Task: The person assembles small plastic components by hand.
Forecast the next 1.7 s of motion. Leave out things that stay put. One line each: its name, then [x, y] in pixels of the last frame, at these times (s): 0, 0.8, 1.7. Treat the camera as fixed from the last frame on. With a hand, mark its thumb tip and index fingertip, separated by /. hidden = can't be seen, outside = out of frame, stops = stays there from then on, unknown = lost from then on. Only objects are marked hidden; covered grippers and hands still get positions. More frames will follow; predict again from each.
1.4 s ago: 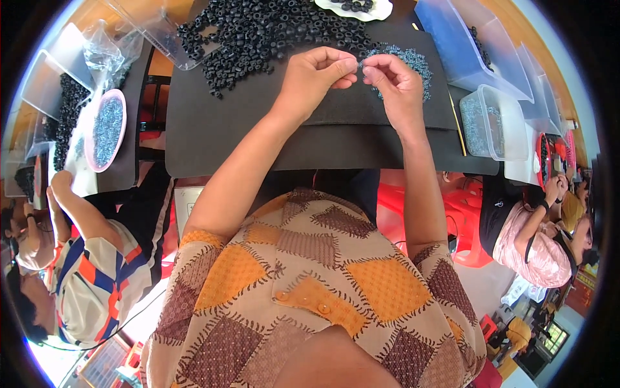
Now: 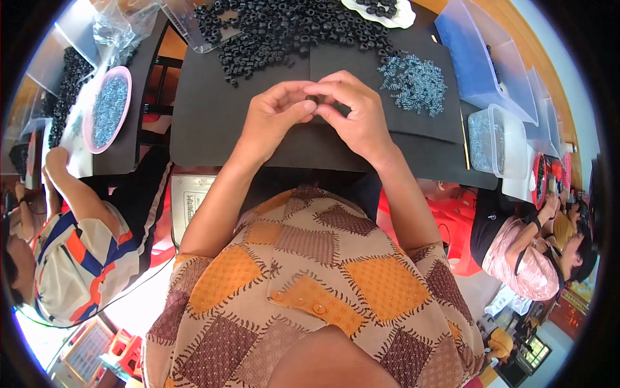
black plastic ring component: [313, 100] [279, 87] [260, 97]
left hand: [309, 100]/[312, 86] [264, 90]/[281, 78] [248, 108]/[250, 90]
right hand: [320, 105]/[312, 89] [390, 86]/[390, 81] [291, 65]/[299, 56]

